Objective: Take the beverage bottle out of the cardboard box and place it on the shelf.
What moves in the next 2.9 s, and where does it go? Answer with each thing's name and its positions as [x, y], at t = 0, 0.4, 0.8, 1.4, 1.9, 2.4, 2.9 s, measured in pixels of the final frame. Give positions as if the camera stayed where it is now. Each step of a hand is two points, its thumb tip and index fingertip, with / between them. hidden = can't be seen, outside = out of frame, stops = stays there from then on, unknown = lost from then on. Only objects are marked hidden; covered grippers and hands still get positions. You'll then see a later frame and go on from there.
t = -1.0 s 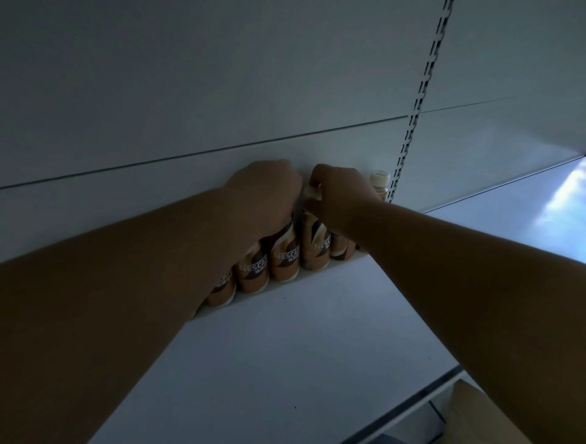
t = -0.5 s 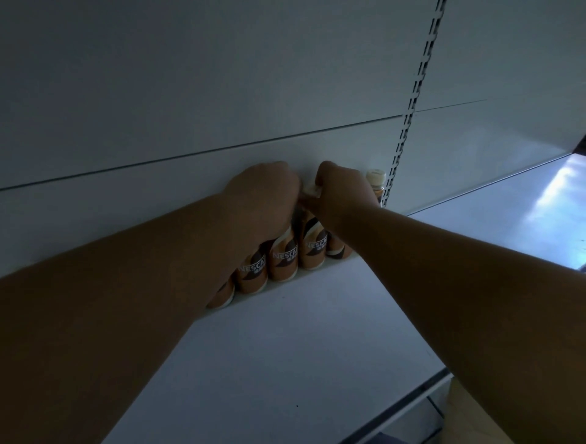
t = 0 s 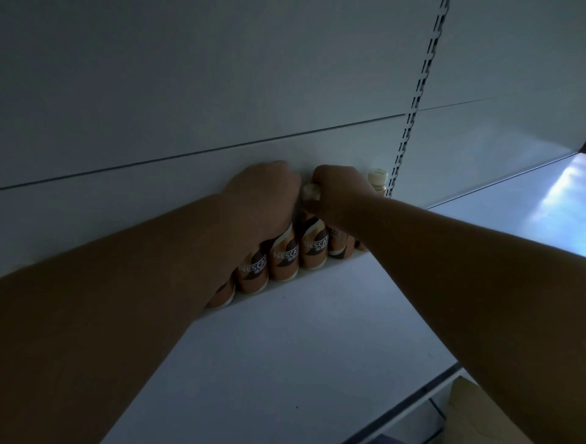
brown Nescafe coffee bottle: [341, 241] [341, 241] [350, 225] [348, 228] [347, 227] [348, 226] [354, 227]
brown Nescafe coffee bottle: [373, 209] [373, 209] [395, 213] [387, 215] [379, 216] [376, 217] [380, 213]
left hand: [288, 200]/[290, 188] [313, 192]/[313, 176] [356, 183]/[358, 183] [359, 198]/[357, 181] [355, 188]/[353, 179] [354, 187]/[355, 171] [361, 186]/[361, 165]
right hand: [304, 196]/[313, 188] [334, 200]/[339, 192] [379, 186]/[378, 164] [371, 181]/[371, 167] [366, 179]/[370, 167] [365, 178]/[367, 168] [375, 188]/[386, 160]

